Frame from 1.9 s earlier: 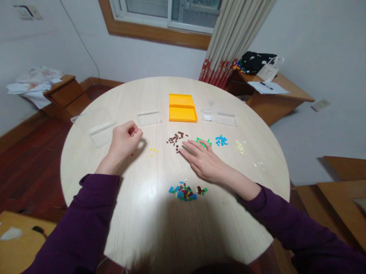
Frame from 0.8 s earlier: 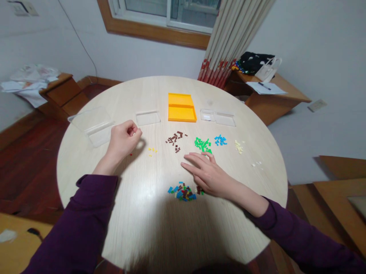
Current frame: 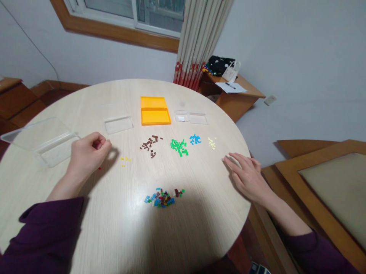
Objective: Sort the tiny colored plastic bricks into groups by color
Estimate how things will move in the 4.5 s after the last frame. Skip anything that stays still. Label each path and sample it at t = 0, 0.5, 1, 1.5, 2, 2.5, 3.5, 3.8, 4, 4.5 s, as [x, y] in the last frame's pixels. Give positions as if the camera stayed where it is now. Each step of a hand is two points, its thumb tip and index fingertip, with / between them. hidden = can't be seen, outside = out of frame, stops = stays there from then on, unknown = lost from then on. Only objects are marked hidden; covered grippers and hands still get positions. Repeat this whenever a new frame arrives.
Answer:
brown brick: [177, 192] [177, 192] [172, 180] [153, 154] hidden hidden hidden hidden hidden hidden
narrow brown brick: [177, 196] [177, 196] [177, 196] [177, 196] [173, 190] [173, 182] hidden hidden hidden hidden
small green brick: [183, 191] [183, 191] [183, 191] [183, 191] [183, 191] [183, 191] [183, 191] [184, 190] [184, 182] [185, 165]
right hand: [234, 169]/[221, 160] [205, 188]/[189, 181] [186, 183]/[172, 182] [166, 162]/[154, 158] [189, 187]/[176, 189] [187, 178]/[172, 178] [186, 175]/[173, 176] [200, 193]/[183, 192] [198, 186]/[182, 181] [197, 177]/[181, 171]

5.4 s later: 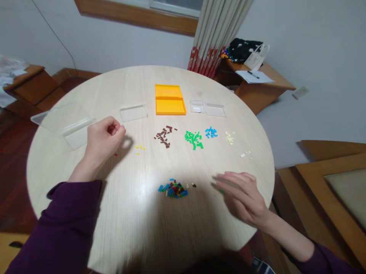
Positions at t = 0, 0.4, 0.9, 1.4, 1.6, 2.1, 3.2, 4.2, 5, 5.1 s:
small green brick: [221, 190] [222, 191] [201, 149] hidden hidden hidden hidden hidden hidden hidden
small dark brown brick: [194, 186] [194, 186] [194, 186] [194, 186] [194, 186] [200, 175] hidden hidden hidden hidden
small brown brick: hidden hidden hidden hidden hidden hidden hidden [181, 164] [165, 143] hidden
right hand: [232, 192]/[215, 182] [232, 197]/[222, 198] [213, 159]/[200, 155] [218, 166]/[205, 164] [210, 176]/[197, 172] [210, 176]/[198, 175] [193, 186]/[179, 186] [196, 168]/[181, 162] [180, 153]/[167, 147] [184, 159]/[170, 156]

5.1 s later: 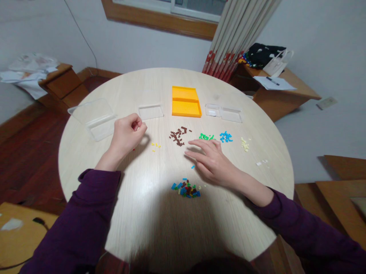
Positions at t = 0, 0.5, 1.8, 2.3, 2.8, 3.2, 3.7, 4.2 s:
small blue brick: [193, 167] [193, 167] [193, 167] [193, 167] [194, 166] [194, 166] [228, 145] hidden
thin blue brick: [185, 179] [185, 179] [185, 179] [185, 179] [188, 175] [191, 170] [227, 147] hidden
right hand: [198, 160]/[185, 156] [206, 184]/[190, 179] [201, 182]/[186, 177] [208, 178]/[193, 166] [203, 187]/[185, 178] [208, 185]/[187, 172] [234, 162]/[221, 148] [240, 152]/[232, 135]

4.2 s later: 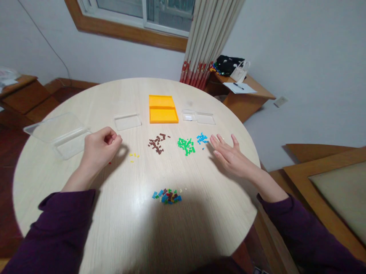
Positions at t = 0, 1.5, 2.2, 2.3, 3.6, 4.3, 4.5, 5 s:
green brick: hidden hidden hidden hidden [177, 196] [187, 155] [186, 156] hidden
right hand: [215, 152]/[207, 137] [191, 194]/[175, 193] [197, 157]/[185, 153] [194, 162]/[183, 159] [191, 193]/[177, 194] [197, 159]/[187, 158] [195, 166]/[184, 164] [183, 190]/[171, 190]

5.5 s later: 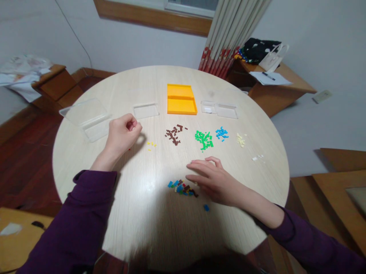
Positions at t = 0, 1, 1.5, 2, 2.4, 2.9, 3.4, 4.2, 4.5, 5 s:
tiny green brick: [200, 176] [226, 165] stops
flat brown brick: hidden [188, 177] hidden hidden hidden hidden [191, 168] [180, 146] [184, 148] [184, 148]
tiny brown brick: hidden hidden hidden hidden hidden [178, 172] [174, 161] stops
right hand: [201, 182]/[187, 179] [204, 182]/[190, 180] [191, 180]/[180, 180] [187, 179]/[180, 180] [190, 171]/[179, 169] [187, 176]/[180, 175] [205, 171]/[192, 169] [190, 157]/[178, 149] [197, 182]/[183, 178] [171, 168]/[162, 162]

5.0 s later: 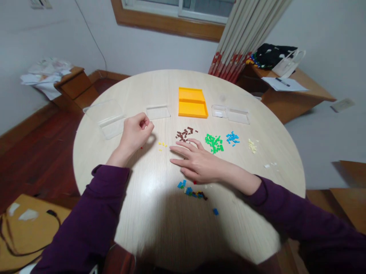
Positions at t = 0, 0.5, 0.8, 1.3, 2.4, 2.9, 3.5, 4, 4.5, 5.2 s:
red brick: [195, 183] [195, 183] [195, 183] [193, 182] [141, 148] stops
blue brick: [184, 182] [184, 182] [184, 182] [184, 182] [184, 182] [185, 177] [185, 171] hidden hidden hidden
blue brick: [180, 185] [180, 185] [180, 185] [180, 185] [180, 185] [180, 185] [180, 185] [174, 192] [183, 174] [208, 167]
left hand: [149, 125]/[147, 129] [148, 125]/[146, 128] [148, 126]/[147, 128] [146, 124]/[144, 127] [135, 120]/[134, 123] [137, 122]/[136, 125] [138, 122]/[137, 125] stops
right hand: [180, 169]/[171, 163] [201, 164]/[190, 158] [194, 167]/[182, 160] [207, 188]/[192, 183] [205, 173]/[192, 170] [193, 181]/[181, 175] [197, 178]/[184, 172] [185, 195]/[173, 190] [194, 179]/[182, 173] [211, 176]/[202, 169]

